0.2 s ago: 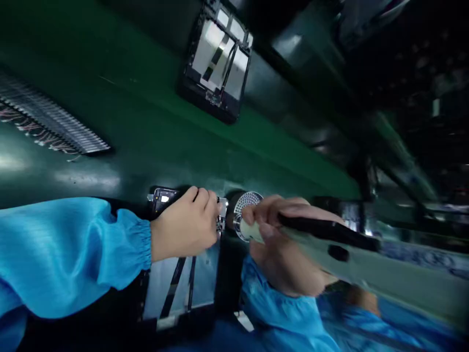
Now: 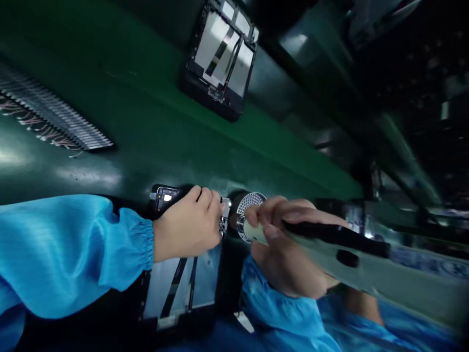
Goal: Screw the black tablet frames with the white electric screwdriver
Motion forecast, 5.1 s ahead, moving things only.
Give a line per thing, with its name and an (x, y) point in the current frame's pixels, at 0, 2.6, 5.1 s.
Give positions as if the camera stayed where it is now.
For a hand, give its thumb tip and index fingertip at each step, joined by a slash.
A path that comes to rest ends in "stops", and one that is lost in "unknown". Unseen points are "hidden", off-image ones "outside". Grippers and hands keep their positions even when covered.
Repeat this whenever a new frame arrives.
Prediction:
white electric screwdriver: (355, 262) hidden (459, 237)
black tablet frame: (183, 258) (185, 6) hidden
left hand: (224, 228)/(217, 205) (146, 71)/(170, 24) (161, 170)/(166, 170)

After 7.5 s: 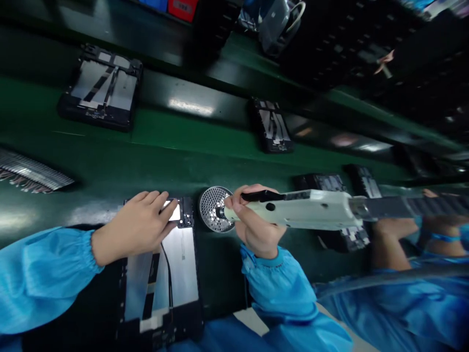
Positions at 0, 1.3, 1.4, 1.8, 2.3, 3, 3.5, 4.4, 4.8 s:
white electric screwdriver: (300, 210) (296, 211) (291, 203) (249, 183) (241, 185) (237, 186) (242, 190) (277, 212) (277, 218)
left hand: (174, 222)/(176, 204) (180, 223)/(181, 208) (184, 227)/(189, 207) (186, 228)/(191, 205) (186, 228)/(191, 206) (186, 229)/(190, 205) (188, 228)/(191, 206) (185, 226)/(191, 204) (184, 227)/(188, 204)
right hand: (233, 202)/(246, 194) (233, 201)/(247, 187) (229, 196)/(242, 180) (201, 187)/(207, 175) (199, 189)/(204, 179) (199, 188)/(203, 176) (198, 189)/(204, 184) (221, 205)/(232, 198) (224, 209)/(236, 197)

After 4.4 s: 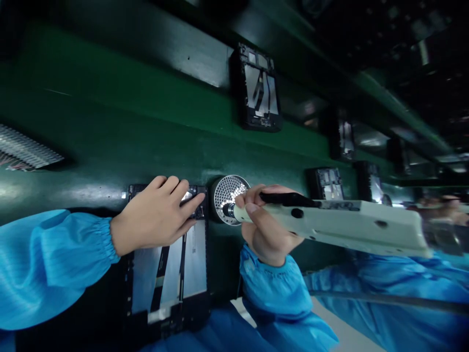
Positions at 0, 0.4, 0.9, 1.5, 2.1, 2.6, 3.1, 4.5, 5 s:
white electric screwdriver: (333, 220) (339, 230) (325, 216) (296, 219) (292, 224) (377, 202) (445, 185) hidden hidden
black tablet frame: (169, 259) (162, 266) (149, 269) (141, 265) (144, 267) (162, 267) (149, 52) hidden hidden
left hand: (196, 218)/(202, 193) (195, 219)/(199, 192) (195, 219)/(198, 193) (196, 220)/(198, 194) (197, 223)/(196, 194) (193, 329)/(203, 303) (152, 141)/(163, 114) (74, 194)/(81, 182) (52, 167)/(50, 162)
right hand: (248, 201)/(267, 195) (253, 206)/(277, 195) (225, 199)/(244, 187) (215, 202)/(230, 190) (210, 203)/(225, 194) unknown

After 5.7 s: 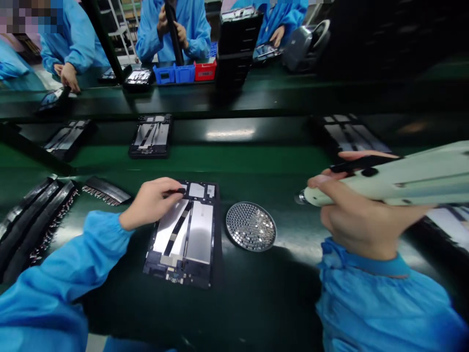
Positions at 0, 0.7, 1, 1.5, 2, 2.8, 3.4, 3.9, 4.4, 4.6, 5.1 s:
white electric screwdriver: (396, 181) (425, 176) (370, 208) (299, 217) (291, 220) (234, 193) (233, 198) (281, 220) (281, 219) (283, 220) (232, 212)
black tablet frame: (184, 233) (181, 230) (182, 266) (192, 283) (196, 284) stops
left hand: (180, 192)/(181, 191) (210, 198)/(216, 191) (209, 230)/(215, 211) (214, 240)/(214, 219) stops
right hand: (310, 175)/(335, 165) (309, 175)/(331, 160) (276, 204)/(290, 193) (245, 217)/(251, 207) (242, 219)/(247, 209) (218, 201)/(214, 186) (215, 205)/(212, 195) (249, 219)/(252, 203) (241, 220)/(245, 208) (240, 220)/(244, 211) (218, 216)/(215, 197)

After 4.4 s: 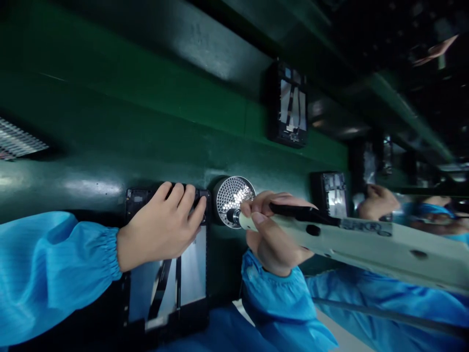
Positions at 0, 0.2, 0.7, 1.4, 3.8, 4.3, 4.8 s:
white electric screwdriver: (352, 242) (349, 242) (346, 260) (283, 240) (445, 127) (411, 132) (428, 135)
black tablet frame: (167, 264) (167, 264) (162, 266) (149, 261) hidden hidden outside
black tablet frame: (291, 105) (291, 105) (291, 105) (291, 105) (291, 105) (291, 105) (232, 68)
right hand: (253, 212)/(277, 205) (249, 211)/(271, 207) (248, 221)/(290, 207) (219, 216)/(233, 212) (369, 128)/(354, 135) (348, 129)/(349, 122) (336, 134)/(349, 128)

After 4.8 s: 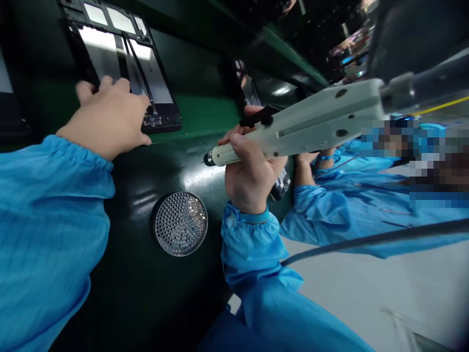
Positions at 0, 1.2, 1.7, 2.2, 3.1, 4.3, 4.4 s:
white electric screwdriver: (304, 122) (369, 121) (326, 139) (291, 153) (356, 150) hidden hidden
black tablet frame: (123, 66) (29, 145) (81, 329) (81, 329) (86, 317) (93, 274) (103, 270)
right hand: (232, 136)/(242, 124) (276, 136)/(328, 154) unknown

